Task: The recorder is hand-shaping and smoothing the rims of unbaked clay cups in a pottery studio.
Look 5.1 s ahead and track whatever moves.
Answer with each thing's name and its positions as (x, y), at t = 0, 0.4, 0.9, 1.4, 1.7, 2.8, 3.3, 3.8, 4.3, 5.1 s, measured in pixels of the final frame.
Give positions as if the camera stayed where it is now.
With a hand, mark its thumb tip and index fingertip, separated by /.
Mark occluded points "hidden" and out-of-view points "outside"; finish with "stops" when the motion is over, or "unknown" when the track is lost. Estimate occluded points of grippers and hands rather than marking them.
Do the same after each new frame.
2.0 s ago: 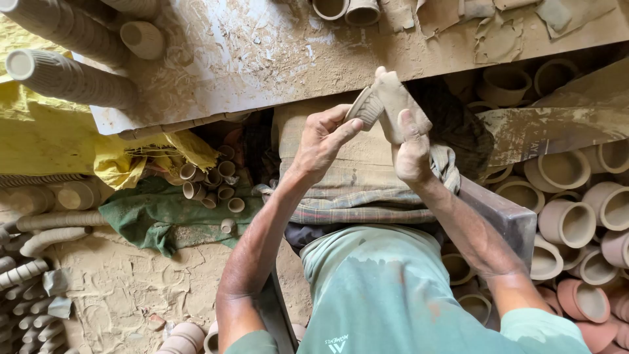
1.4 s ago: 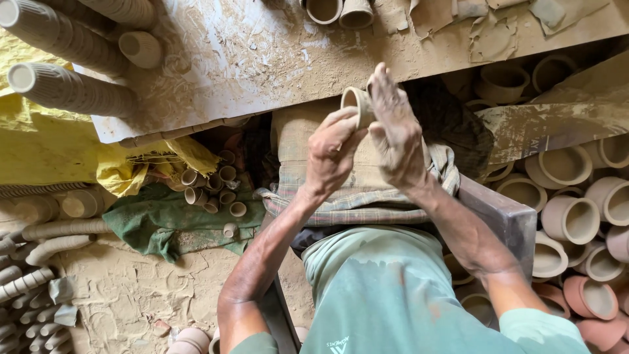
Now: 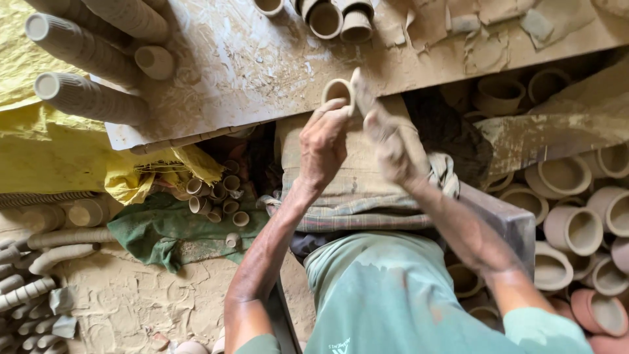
small ribbed clay cup: (339, 96) (370, 116) (341, 121) (339, 135) (335, 130) (339, 134) (331, 131) (338, 130) (330, 129) (337, 127)
dusty sandpaper piece: (363, 96) (378, 92) (397, 108) (378, 113) (351, 150) (358, 129) (356, 126) (350, 141) (360, 152) (359, 154)
left hand: (345, 117)/(351, 107) (374, 141)/(371, 128) (327, 116)/(341, 101) (337, 112)/(353, 119) (326, 110)/(340, 114) (328, 110)/(343, 114) (320, 106)/(339, 117) (330, 112)/(340, 113) (323, 121)/(330, 114) (331, 118)/(337, 109)
right hand: (384, 100)/(364, 75) (404, 86)/(364, 81) (407, 112)/(392, 89) (354, 147)/(340, 135) (345, 160)/(333, 161) (341, 162)/(336, 151) (341, 154)/(331, 145) (340, 154)/(337, 147) (346, 151)/(336, 148) (347, 143)/(331, 137)

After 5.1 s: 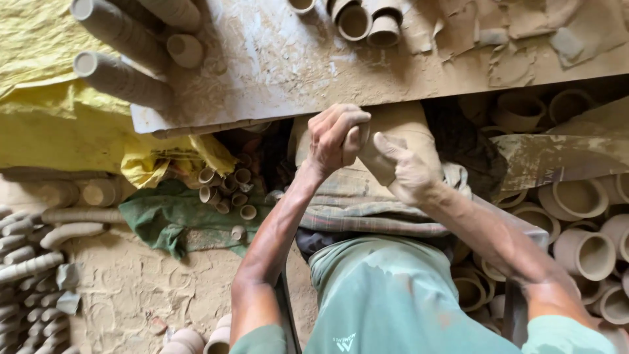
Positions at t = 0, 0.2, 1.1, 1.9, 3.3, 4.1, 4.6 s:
dusty sandpaper piece: (378, 160) (375, 148) (383, 130) (376, 157) (382, 156) (378, 136) (380, 160)
left hand: (357, 121)/(363, 113) (360, 122)/(366, 113) (352, 112)/(368, 121) (357, 114)/(368, 120) (355, 110)/(365, 116) (357, 113)/(366, 120) (375, 125)/(382, 120)
right hand: (368, 148)/(352, 140) (361, 150)/(353, 144) (364, 164)/(354, 164) (367, 167)/(358, 163) (372, 145)/(353, 140) (366, 155)/(362, 148) (383, 154)/(368, 156)

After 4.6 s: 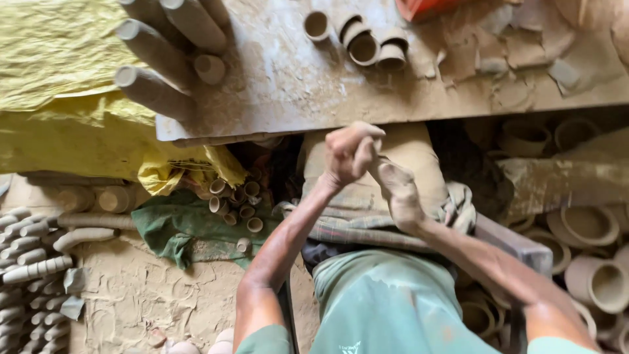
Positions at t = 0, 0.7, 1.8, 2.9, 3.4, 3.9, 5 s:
small ribbed clay cup: (375, 146) (369, 138) (350, 150) (355, 149) (367, 141) (322, 127) (206, 64)
dusty sandpaper piece: (381, 174) (379, 169) (412, 135) (374, 152) (376, 171) (410, 177) (422, 202)
left hand: (376, 140)/(383, 135) (374, 124)/(363, 121) (337, 121)/(355, 136) (345, 121)/(360, 137) (348, 122)/(356, 130) (315, 107)/(326, 118) (219, 53)/(213, 53)
right hand: (384, 168)/(370, 171) (385, 149)/(367, 144) (399, 167)/(387, 157) (349, 186)/(343, 166) (370, 153)/(346, 141) (419, 158)/(395, 152) (437, 188)/(418, 182)

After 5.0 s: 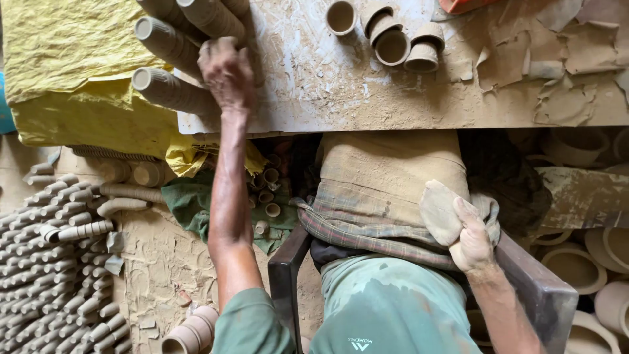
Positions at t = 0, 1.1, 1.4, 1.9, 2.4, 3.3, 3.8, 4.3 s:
small ribbed clay cup: (226, 54) (216, 69) stops
small ribbed clay cup: (341, 18) (388, 149) (411, 170) (418, 180) (419, 193) (416, 192) (430, 198) hidden
dusty sandpaper piece: (440, 211) (426, 195) (434, 188) (441, 183) (445, 185) (436, 195) (440, 194) (386, 210)
left hand: (241, 42)/(234, 42) (358, 129)/(388, 139) (390, 177)/(386, 176) (403, 201)/(400, 152) (400, 206)/(408, 165) (413, 216)/(415, 162) (425, 199)/(414, 174) (395, 180)/(406, 176)
right hand: (458, 199)/(438, 189) (453, 180)/(426, 168) (462, 177)/(433, 160) (471, 172)/(441, 155) (494, 173)/(438, 155) (455, 166)/(444, 160) (415, 177)/(410, 163) (392, 181)/(387, 168)

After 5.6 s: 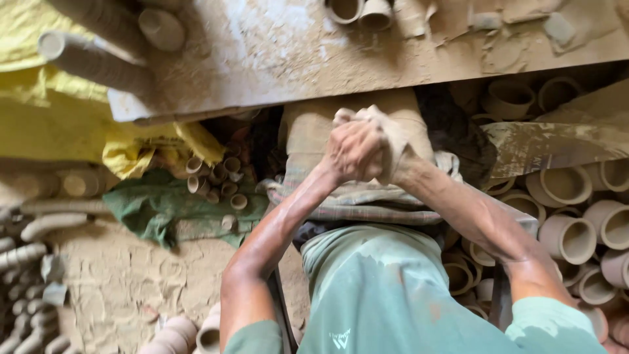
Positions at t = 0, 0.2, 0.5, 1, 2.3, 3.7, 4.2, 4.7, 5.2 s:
small ribbed clay cup: (371, 148) hidden hidden hidden (357, 124) (387, 124) (381, 113) (381, 118) (384, 119)
dusty sandpaper piece: (391, 141) (379, 136) (384, 140) (379, 140) (425, 114) (410, 125) (401, 119) (400, 120) (397, 110)
left hand: (381, 148)/(380, 140) (373, 128)/(379, 126) (372, 126)/(378, 129) (375, 121)/(379, 127) (348, 98)/(357, 112) (395, 147)/(382, 104) (389, 129)/(371, 94) (389, 131)/(372, 98) (391, 136)/(376, 100)
right hand: (389, 99)/(365, 113) (396, 104)/(372, 101) (393, 111)/(368, 112) (396, 110)/(365, 97) (425, 75)/(414, 89) (407, 89)/(379, 78) (417, 97)/(379, 81) (413, 101)/(381, 80) (414, 104)/(388, 76)

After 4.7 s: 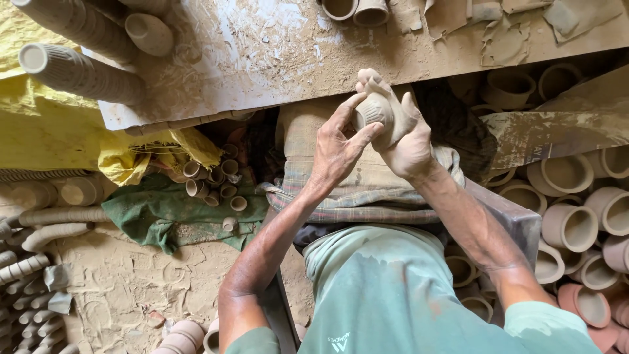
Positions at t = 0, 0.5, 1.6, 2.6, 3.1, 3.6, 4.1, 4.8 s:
small ribbed clay cup: (374, 114) (377, 114) (379, 117) (394, 133) (397, 126) (398, 127) (395, 125) (398, 131)
dusty sandpaper piece: (393, 116) (389, 105) (394, 124) (410, 134) (415, 114) (419, 120) (416, 121) (416, 130)
left hand: (381, 128)/(363, 93) (385, 132)/(368, 95) (384, 132)/(377, 104) (395, 142)/(400, 137) (387, 143)/(394, 107) (392, 152)/(395, 113) (391, 135)/(392, 110) (392, 136)/(401, 124)
right hand: (406, 96)/(372, 74) (407, 100)/(379, 69) (403, 108)/(389, 77) (408, 143)/(400, 103) (420, 112)/(400, 80) (424, 111)/(397, 85) (409, 128)/(405, 86) (413, 140)/(404, 96)

